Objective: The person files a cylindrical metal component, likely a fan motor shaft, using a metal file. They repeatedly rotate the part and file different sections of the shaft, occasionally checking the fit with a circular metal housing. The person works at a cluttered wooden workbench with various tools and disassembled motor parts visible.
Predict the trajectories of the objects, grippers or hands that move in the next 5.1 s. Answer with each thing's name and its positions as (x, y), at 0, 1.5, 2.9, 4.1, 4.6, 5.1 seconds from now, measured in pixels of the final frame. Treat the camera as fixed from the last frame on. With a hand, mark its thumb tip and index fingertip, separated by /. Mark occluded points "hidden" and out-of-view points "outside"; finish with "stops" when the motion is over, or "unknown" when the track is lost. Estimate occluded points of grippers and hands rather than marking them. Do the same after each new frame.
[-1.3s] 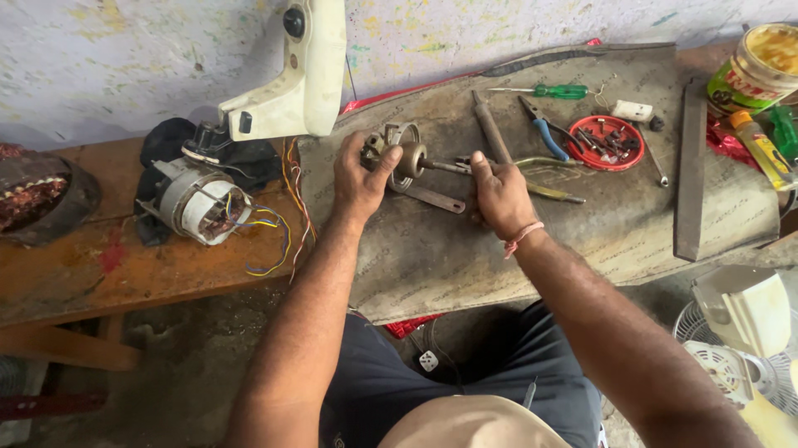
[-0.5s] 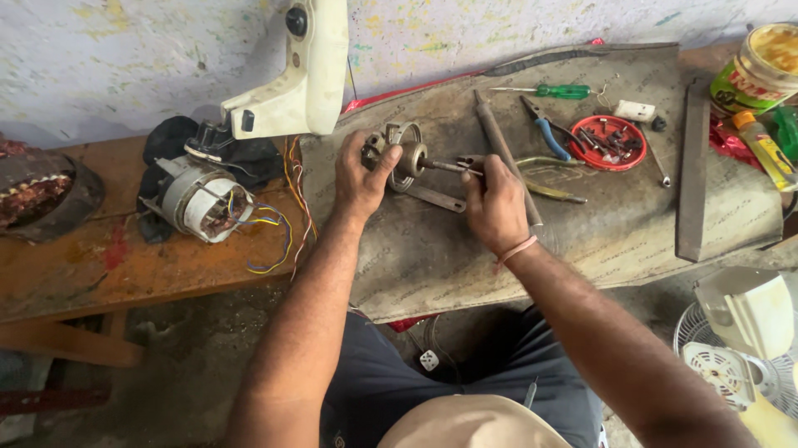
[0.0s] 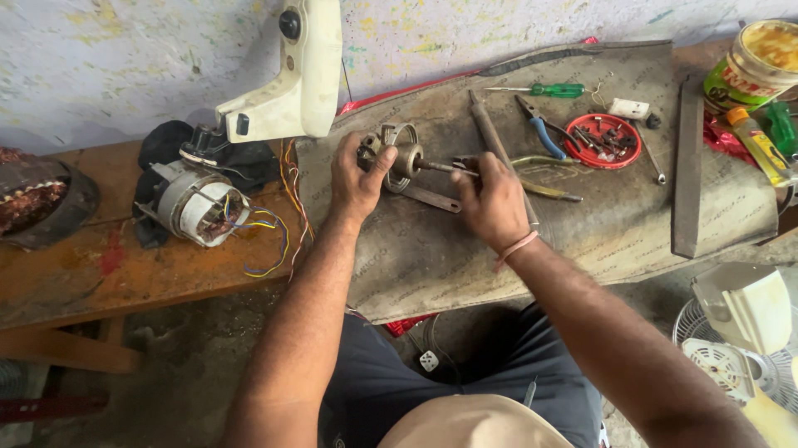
metal rotor with shaft: (409, 159) (577, 215) (386, 187) (377, 173) (380, 199) (405, 193)
round metal motor end housing: (395, 157) (526, 102) (519, 126) stops
long flat metal file: (687, 169) (687, 169) (687, 169) (489, 164) (443, 221) (394, 132)
left hand: (394, 150)/(375, 141) (521, 82)/(504, 90) (398, 203)/(380, 162) (398, 202)/(387, 186) (395, 229)/(392, 213) (407, 218)/(389, 181)
right hand: (458, 170)/(473, 170) (589, 278)/(574, 299) (670, 218)/(743, 183) (494, 300)/(499, 259) (489, 314)/(493, 263) (431, 222)/(431, 172)

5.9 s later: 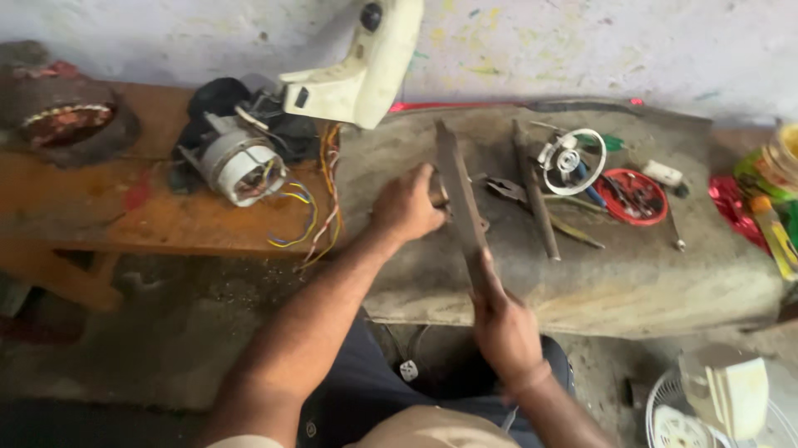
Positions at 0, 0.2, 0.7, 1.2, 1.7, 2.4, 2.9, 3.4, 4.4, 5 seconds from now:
long flat metal file: (466, 224) (443, 161) (444, 159) (440, 157) (443, 156) (442, 154) (442, 165) (438, 156) (445, 149) (437, 150)
left hand: (446, 203)/(429, 165) (439, 202)/(426, 170) (431, 183)/(425, 163) (445, 203)/(421, 145) (435, 193)/(438, 141) (421, 181)/(417, 161) (434, 201)/(420, 162) (439, 197)/(425, 165) (445, 195)/(434, 167) (424, 186)/(426, 170)
right hand: (476, 291)/(483, 245) (450, 224)/(457, 186) (449, 213)/(457, 170) (448, 214)/(456, 171) (449, 215)/(455, 174) (448, 213)/(457, 170) (457, 213)/(455, 175) (448, 212)/(453, 165) (449, 195)/(458, 150) (447, 183)/(447, 150)

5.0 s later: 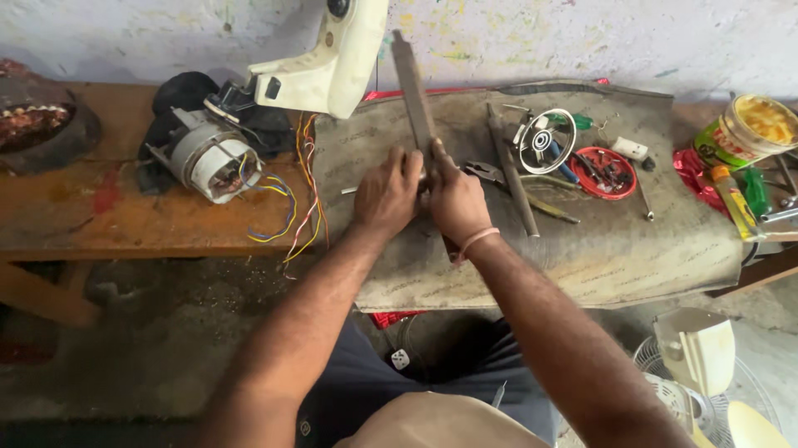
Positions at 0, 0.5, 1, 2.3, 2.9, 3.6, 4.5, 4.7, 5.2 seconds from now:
metal rotor with shaft: (423, 178) (401, 174) (391, 175) (435, 173) (460, 179) (450, 175) (449, 177) (433, 169) (414, 176)
long flat metal file: (424, 139) (458, 134) (436, 149) (483, 230) (492, 235) (477, 120) (460, 147) (448, 166) (527, 209)
left hand: (412, 176)/(413, 160) (411, 193)/(395, 153) (404, 197)/(387, 154) (438, 213)/(430, 169) (445, 169)/(449, 155) (453, 216)/(435, 173) (441, 172)/(440, 157) (424, 168)/(426, 155) (434, 201)/(419, 168)
right hand: (435, 173)/(433, 139) (460, 179)/(471, 147) (448, 201)/(458, 162) (509, 315)/(512, 278) (502, 302)/(505, 259) (489, 196)/(498, 149) (467, 196)/(471, 162) (462, 156)/(458, 138) (535, 293)/(547, 253)

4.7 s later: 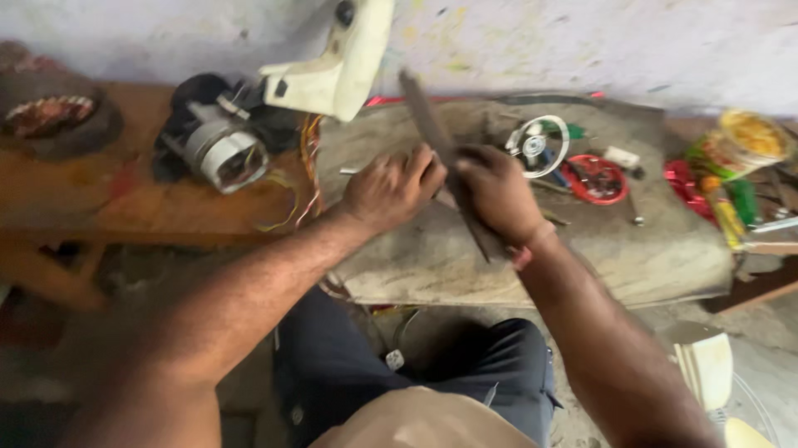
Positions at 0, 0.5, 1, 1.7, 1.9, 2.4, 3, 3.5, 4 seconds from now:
metal rotor with shaft: (434, 168) (417, 174) (427, 193) (425, 181) (433, 176) (441, 171) (421, 183) (424, 196) (435, 171)
long flat metal file: (449, 168) (521, 210) (482, 248) (450, 198) (447, 150) (450, 175) (483, 237) (481, 259) (472, 211)
left hand: (426, 167)/(428, 154) (434, 196)/(422, 167) (430, 191)/(434, 192) (422, 185)/(414, 166) (425, 173)/(423, 163) (430, 175)/(431, 162) (433, 199)/(427, 194) (430, 196)/(430, 201) (433, 205)/(416, 159)
right hand: (462, 158)/(459, 143) (528, 290)/(539, 251) (515, 326)/(515, 293) (464, 262)/(465, 226) (458, 200)/(459, 167) (454, 164)/(451, 152) (522, 322)/(529, 285) (514, 335)/(518, 300) (497, 294)/(494, 255)

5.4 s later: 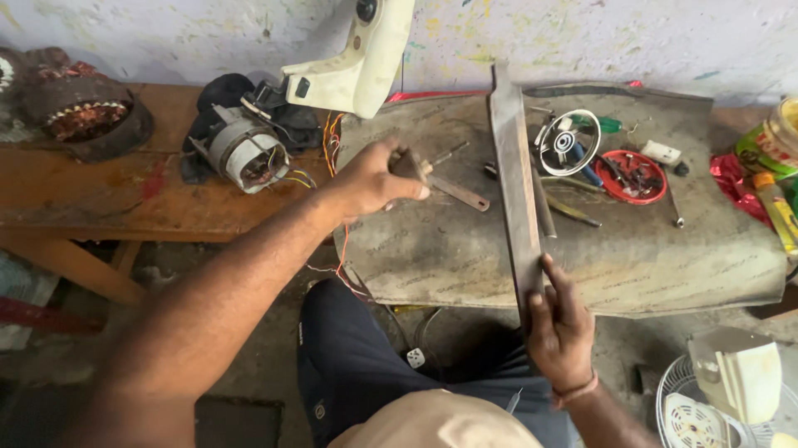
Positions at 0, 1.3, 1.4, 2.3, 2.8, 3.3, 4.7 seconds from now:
metal rotor with shaft: (411, 171) (437, 194) (436, 202) (412, 173) (418, 192) (427, 205) (430, 183)
long flat metal file: (519, 209) (468, 213) (448, 157) (528, 173) (492, 249) (438, 164) (447, 174)
left hand: (422, 195)/(419, 171) (435, 226)/(422, 185) (430, 221)/(420, 184) (425, 198)/(414, 160) (414, 193)/(424, 190) (437, 228)/(432, 191) (421, 173)/(417, 168)
right hand: (536, 296)/(546, 258) (495, 293)/(489, 256) (468, 223)/(466, 189) (538, 262)/(551, 217) (538, 328)/(535, 296) (468, 236)/(463, 200) (460, 225)/(460, 196)

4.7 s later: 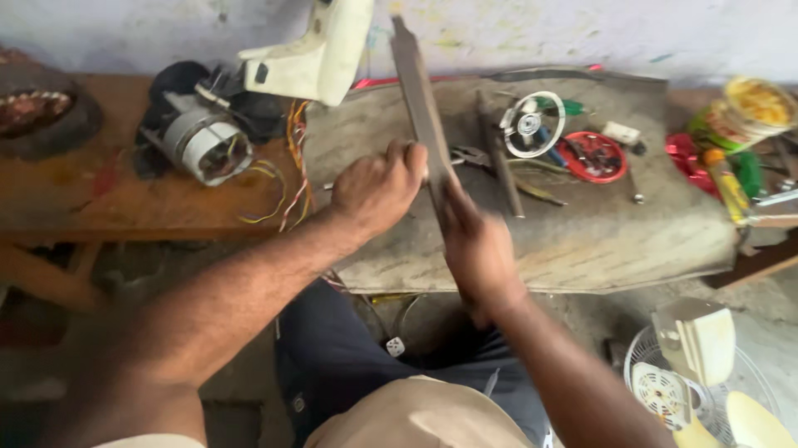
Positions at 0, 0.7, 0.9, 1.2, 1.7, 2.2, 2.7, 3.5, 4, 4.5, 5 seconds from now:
metal rotor with shaft: (419, 171) (410, 176) (412, 174) (415, 174) (408, 164) (418, 166) (414, 176) (416, 186) (425, 202) (433, 195) (437, 182)
long flat metal file: (436, 162) (515, 208) (491, 224) (478, 243) (454, 217) (458, 218) (487, 148) (493, 225) (457, 208) (457, 186) (453, 168)
left hand: (409, 161)/(405, 155) (423, 201)/(407, 166) (422, 201)/(410, 168) (425, 204)/(408, 172) (415, 196)/(401, 151) (417, 194)/(403, 151) (420, 190)/(407, 154) (426, 211)/(427, 190) (433, 229)/(433, 224) (439, 226)/(424, 181) (429, 177)/(428, 167)
right hand: (449, 215)/(450, 185) (530, 288)/(539, 254) (526, 307)/(532, 277) (513, 315)/(515, 286) (482, 289)/(478, 257) (482, 290)/(477, 255) (496, 187)/(501, 155) (520, 309)/(531, 268) (488, 285)/(489, 248) (482, 261)/(481, 226) (468, 229)/(472, 196)

